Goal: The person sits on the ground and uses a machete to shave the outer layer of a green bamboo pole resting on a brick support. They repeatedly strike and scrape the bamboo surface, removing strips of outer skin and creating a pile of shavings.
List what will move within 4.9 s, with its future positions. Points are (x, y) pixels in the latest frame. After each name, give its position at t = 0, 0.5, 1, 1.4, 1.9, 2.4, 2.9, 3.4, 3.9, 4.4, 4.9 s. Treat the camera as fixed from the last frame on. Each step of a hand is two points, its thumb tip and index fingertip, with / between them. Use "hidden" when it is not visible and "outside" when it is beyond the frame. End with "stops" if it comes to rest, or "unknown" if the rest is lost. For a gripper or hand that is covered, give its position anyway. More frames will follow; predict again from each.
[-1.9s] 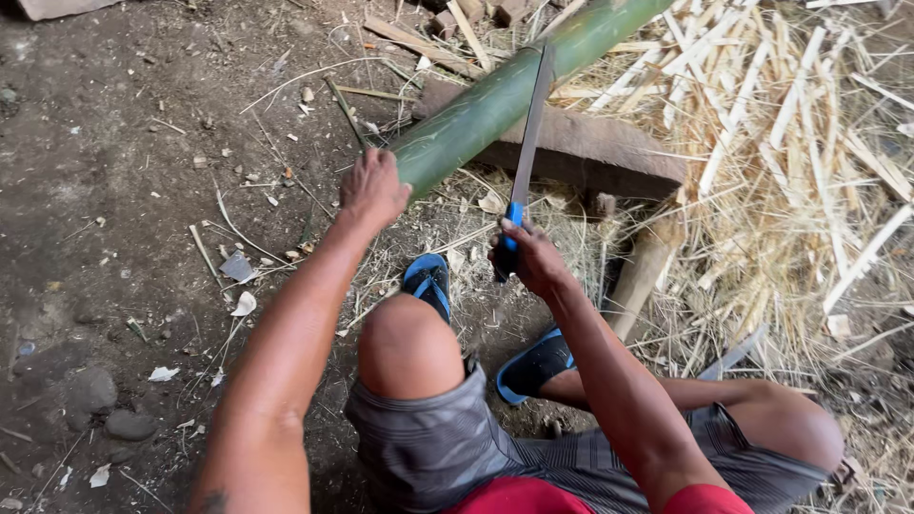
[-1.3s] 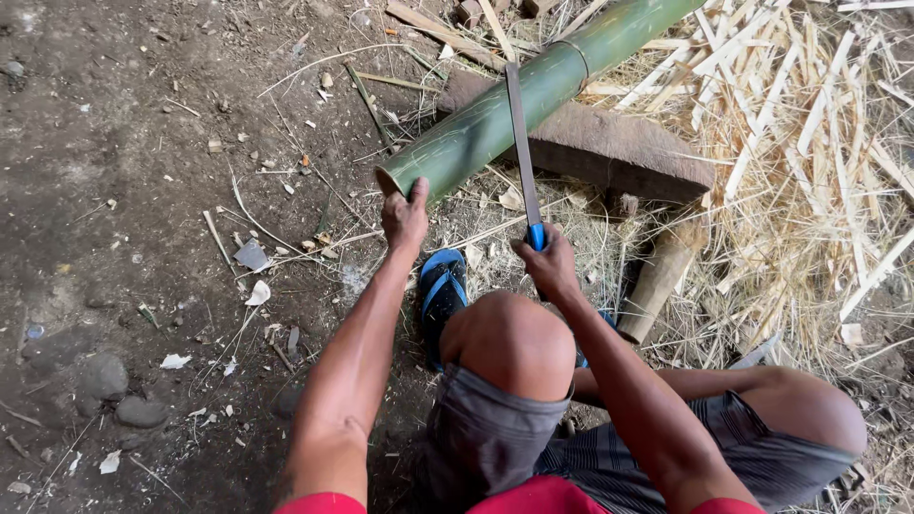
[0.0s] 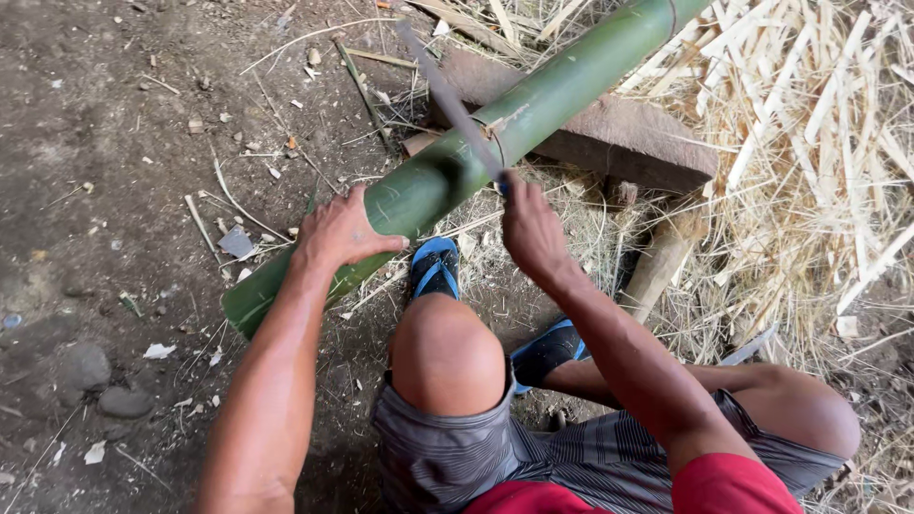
machete with blue handle: (468, 131) (526, 136) (545, 111) (557, 97) (627, 81) (498, 136) (515, 125) (622, 90) (499, 137) (566, 103) (532, 136)
right hand: (510, 190)/(512, 171) (543, 156)/(544, 165) (555, 149)/(553, 154) (554, 140)/(553, 143) (580, 130)/(574, 138) (523, 173)/(524, 178) (534, 164)/(534, 173) (584, 130)/(580, 141) (524, 170)/(524, 177) (550, 148)/(550, 155) (535, 162)/(537, 183)

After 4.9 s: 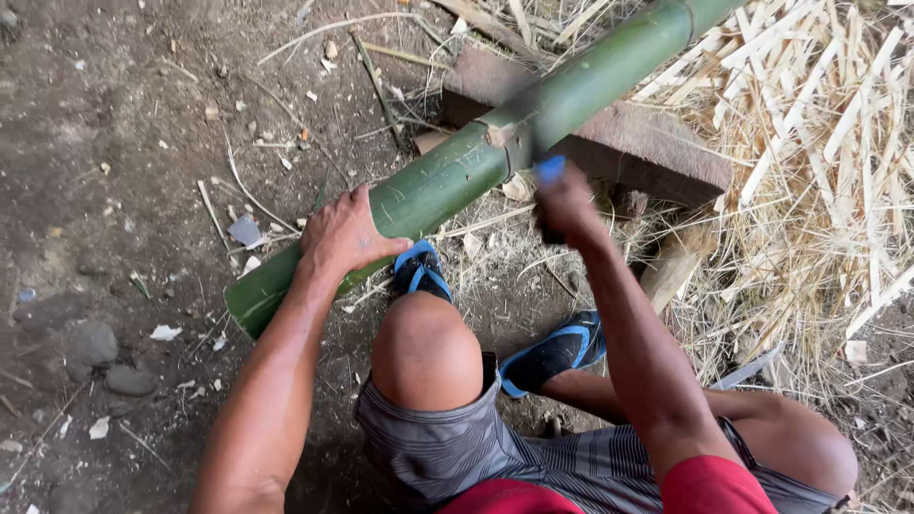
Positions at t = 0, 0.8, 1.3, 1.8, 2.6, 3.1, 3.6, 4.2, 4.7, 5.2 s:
machete with blue handle: (543, 143) (584, 141) (477, 208) (512, 179) (496, 176) (482, 216) (630, 142) (484, 203) (469, 217) (566, 144)
left hand: (406, 250)/(356, 184) (409, 261)/(369, 184) (398, 248)/(361, 182) (395, 243)/(362, 180) (397, 239)/(370, 179) (398, 243)/(366, 179) (399, 246)/(364, 179) (402, 246)/(361, 172) (409, 245)/(367, 171) (411, 245)/(368, 166)
right hand: (545, 169)/(545, 191) (587, 190)/(606, 192) (530, 237)/(549, 240) (530, 241)/(547, 232) (520, 237)/(536, 238) (542, 233)/(559, 230) (606, 188)/(613, 205) (544, 233)/(556, 237) (529, 238)/(551, 244) (571, 191)/(581, 208)

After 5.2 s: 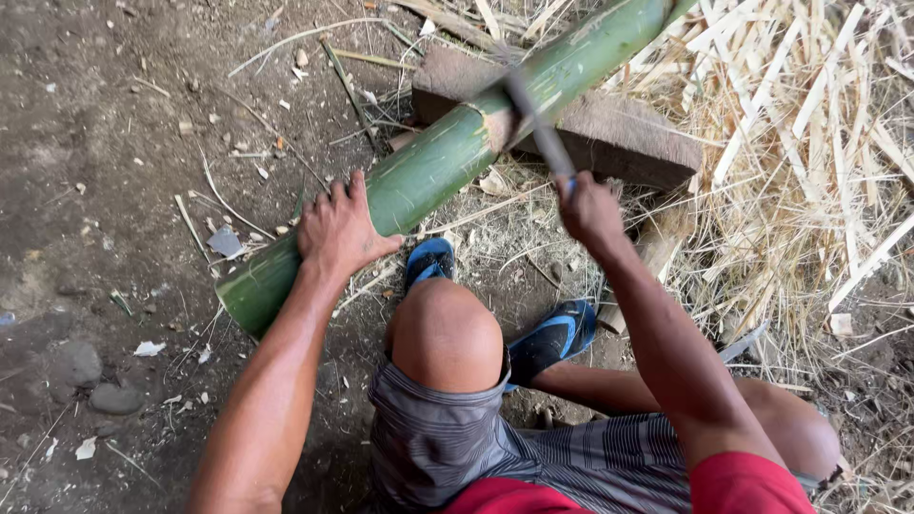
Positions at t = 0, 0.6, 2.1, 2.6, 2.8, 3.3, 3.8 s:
machete with blue handle: (546, 137) (592, 135) (590, 143) (523, 155) (578, 154) (519, 149) (546, 157)
left hand: (399, 244)/(351, 168) (399, 241)/(354, 168) (407, 238)/(361, 179) (413, 237)/(363, 170) (414, 237)/(364, 172) (421, 244)/(372, 177) (422, 240)/(370, 172)
right hand: (553, 183)/(564, 199) (591, 171)/(594, 190) (582, 189)/(587, 207) (542, 214)/(559, 218) (582, 196)/(598, 204) (541, 205)/(560, 210) (577, 193)/(589, 202)

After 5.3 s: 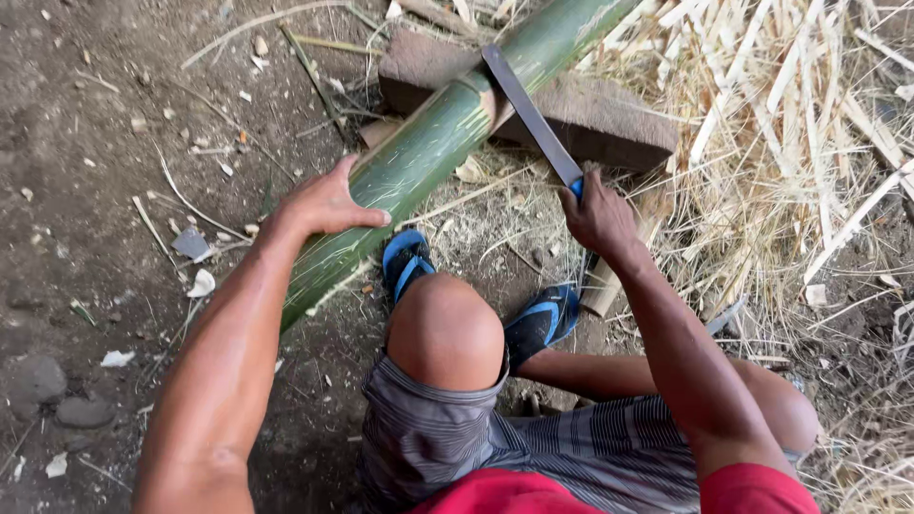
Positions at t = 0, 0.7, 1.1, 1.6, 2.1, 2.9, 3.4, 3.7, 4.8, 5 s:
machete with blue handle: (543, 134) (517, 129) (582, 112) (499, 138) (468, 181) (448, 186) (509, 129) (550, 112) (551, 109) (586, 119)
left hand: (387, 226)/(353, 151) (397, 230)/(347, 162) (398, 230)/(347, 163) (394, 227)/(344, 160) (396, 226)/(346, 161) (400, 228)/(347, 160) (409, 236)/(354, 164) (411, 237)/(357, 164) (421, 239)/(371, 167) (424, 240)/(375, 169)
right hand: (562, 188)/(580, 191) (535, 187)/(546, 193) (589, 149)/(596, 175) (516, 192)/(533, 202) (515, 211)/(537, 209) (503, 221)/(525, 218) (523, 193)/(543, 200) (561, 165)/(574, 179) (566, 156)/(587, 175) (576, 157)/(579, 189)

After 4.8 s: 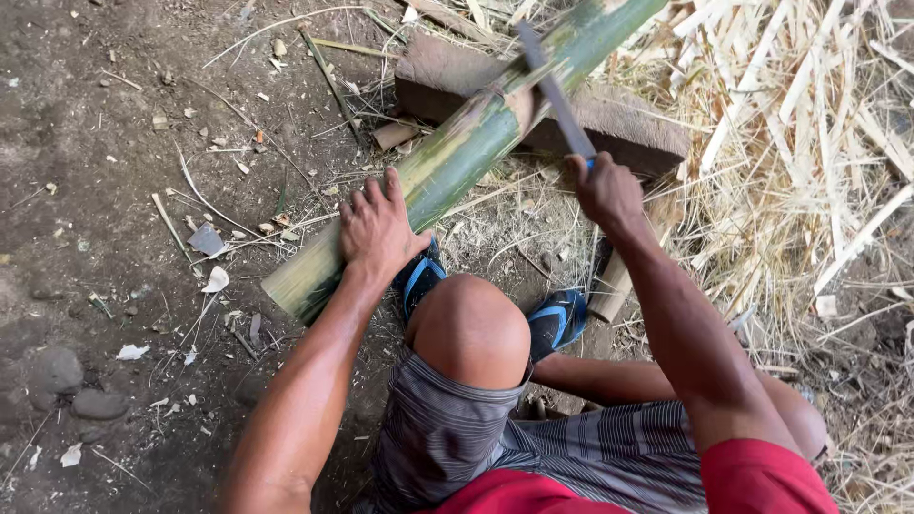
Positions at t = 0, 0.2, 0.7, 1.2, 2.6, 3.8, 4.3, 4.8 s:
machete with blue handle: (563, 111) (597, 122) (542, 148) (526, 152) (508, 155) (515, 180) (659, 117) (494, 174)
left hand: (432, 239)/(383, 167) (435, 240)/(387, 169) (410, 226)/(382, 190) (417, 239)/(381, 163) (413, 229)/(375, 161) (422, 236)/(382, 164) (423, 243)/(381, 172) (429, 242)/(380, 179)
right hand: (577, 159)/(597, 177) (586, 159)/(589, 192) (546, 211)/(569, 215) (550, 210)/(563, 216) (536, 202)/(552, 203) (575, 197)/(587, 206) (625, 144)/(637, 168) (541, 201)/(561, 196)

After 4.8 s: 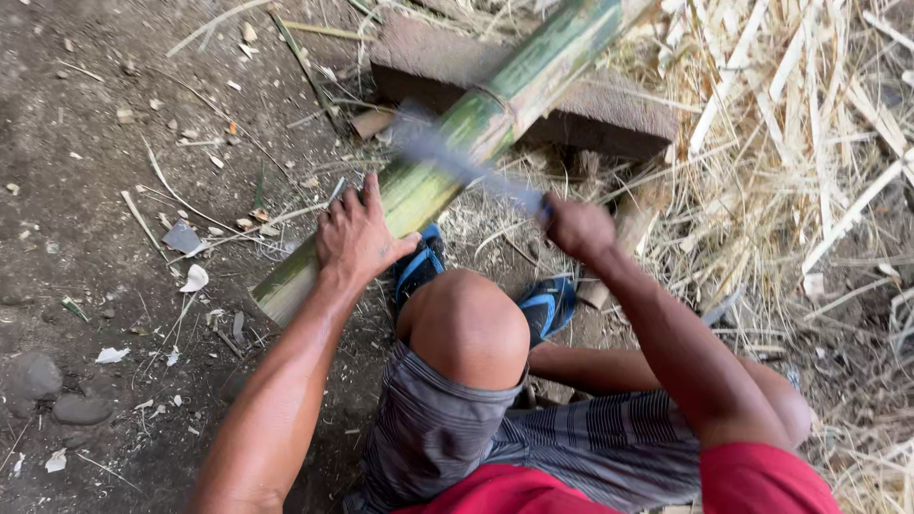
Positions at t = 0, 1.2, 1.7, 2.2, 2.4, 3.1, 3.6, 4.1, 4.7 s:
green bamboo pole: (461, 137) (464, 146) (468, 146) (474, 157) (481, 150) (468, 138) (466, 136) stops
machete with blue handle: (486, 174) (507, 170) (615, 124) (508, 123) (514, 116) (464, 203) (513, 146) (510, 154) (491, 151)
left hand: (420, 246)/(368, 182) (427, 248)/(375, 179) (429, 249)/(377, 178) (430, 228)/(392, 190) (432, 220)/(424, 199) (418, 230)/(372, 163) (417, 228)/(371, 156) stops
right hand: (534, 203)/(554, 196) (555, 202)/(576, 210) (591, 166)/(594, 187) (482, 183)/(515, 190) (486, 187)/(515, 189) (520, 230)/(539, 229) (536, 195)/(553, 194) (559, 200)/(564, 207) (525, 204)/(541, 205)

